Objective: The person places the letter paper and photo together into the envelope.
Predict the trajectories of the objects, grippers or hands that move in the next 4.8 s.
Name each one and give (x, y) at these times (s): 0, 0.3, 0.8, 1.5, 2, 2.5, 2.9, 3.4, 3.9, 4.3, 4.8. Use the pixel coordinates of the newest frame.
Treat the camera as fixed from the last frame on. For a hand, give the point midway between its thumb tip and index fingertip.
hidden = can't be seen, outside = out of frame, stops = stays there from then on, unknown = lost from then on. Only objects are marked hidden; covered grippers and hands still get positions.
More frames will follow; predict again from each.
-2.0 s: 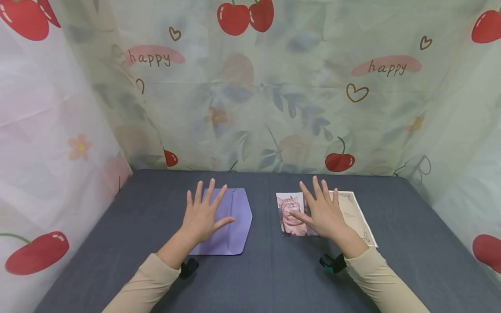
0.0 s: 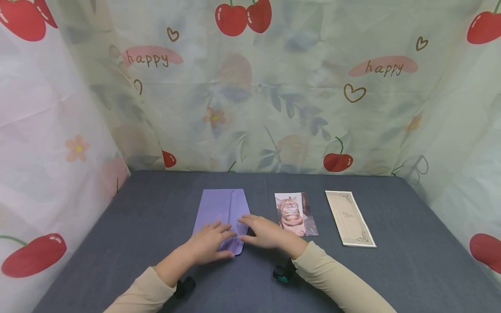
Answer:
left hand: (236, 241) (236, 243) (234, 244) (233, 245) (226, 244) (223, 245) stops
right hand: (239, 225) (239, 228) (239, 231) (239, 231) (239, 232) (239, 231) (239, 231) (243, 227) (255, 222) (269, 219) (289, 211)

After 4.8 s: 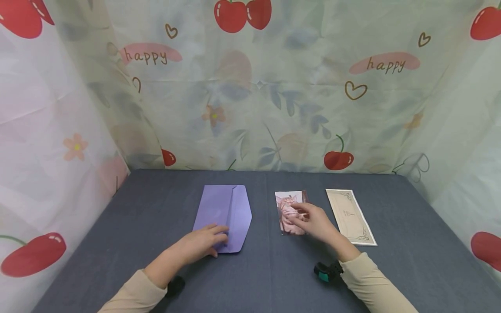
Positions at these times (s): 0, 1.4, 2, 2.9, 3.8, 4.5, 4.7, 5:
cat photo: (296, 213) (296, 213) (296, 213) (297, 210) (297, 206) (294, 203) stops
right hand: (290, 210) (308, 210) (308, 210) (310, 206) (310, 200) (309, 197) stops

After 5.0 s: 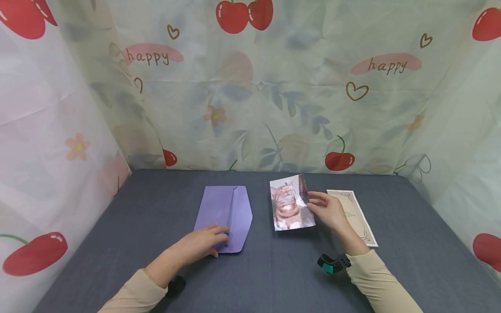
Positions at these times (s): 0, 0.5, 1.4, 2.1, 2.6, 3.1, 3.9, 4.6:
cat photo: (292, 203) (285, 204) (272, 207) (266, 210) (261, 212) (256, 214) (247, 215) (238, 216)
right hand: (307, 197) (301, 198) (288, 200) (281, 202) (276, 205) (270, 206) (262, 207) (251, 210)

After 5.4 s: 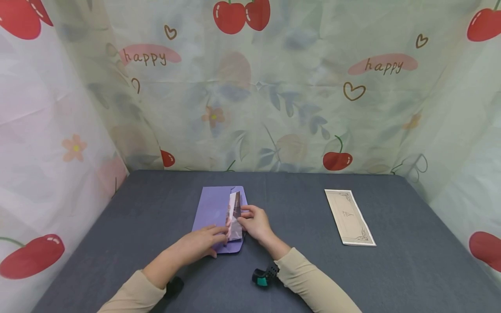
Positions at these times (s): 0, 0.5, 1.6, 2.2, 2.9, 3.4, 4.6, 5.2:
right hand: (240, 212) (236, 213) (229, 212) (229, 214) (230, 214) (235, 213) (281, 209) (318, 204)

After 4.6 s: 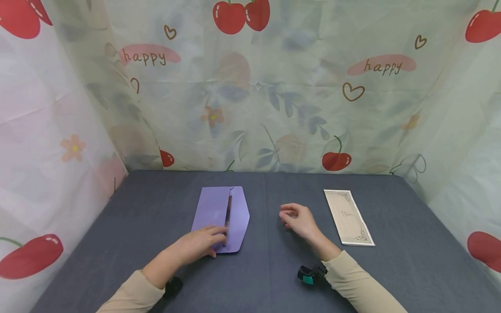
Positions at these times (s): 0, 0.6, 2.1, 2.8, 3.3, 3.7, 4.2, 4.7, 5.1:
folded cream letter paper: (348, 217) (348, 217) (347, 217) (347, 217) (347, 216) (347, 217) (341, 214) (335, 210) (330, 209)
right hand: (280, 209) (318, 204) (355, 213) (355, 213) (356, 213) (356, 211) (350, 208) (344, 202) (340, 201)

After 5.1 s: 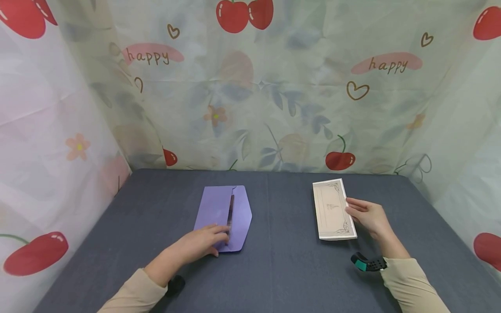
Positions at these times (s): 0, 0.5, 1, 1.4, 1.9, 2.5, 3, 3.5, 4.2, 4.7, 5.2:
folded cream letter paper: (333, 209) (328, 208) (318, 209) (310, 209) (298, 209) (286, 211) (277, 212) (267, 215) (258, 216) (254, 215) (253, 215)
right hand: (343, 200) (337, 200) (328, 199) (320, 199) (308, 200) (296, 201) (288, 201) (277, 204) (268, 204) (265, 204) (263, 203)

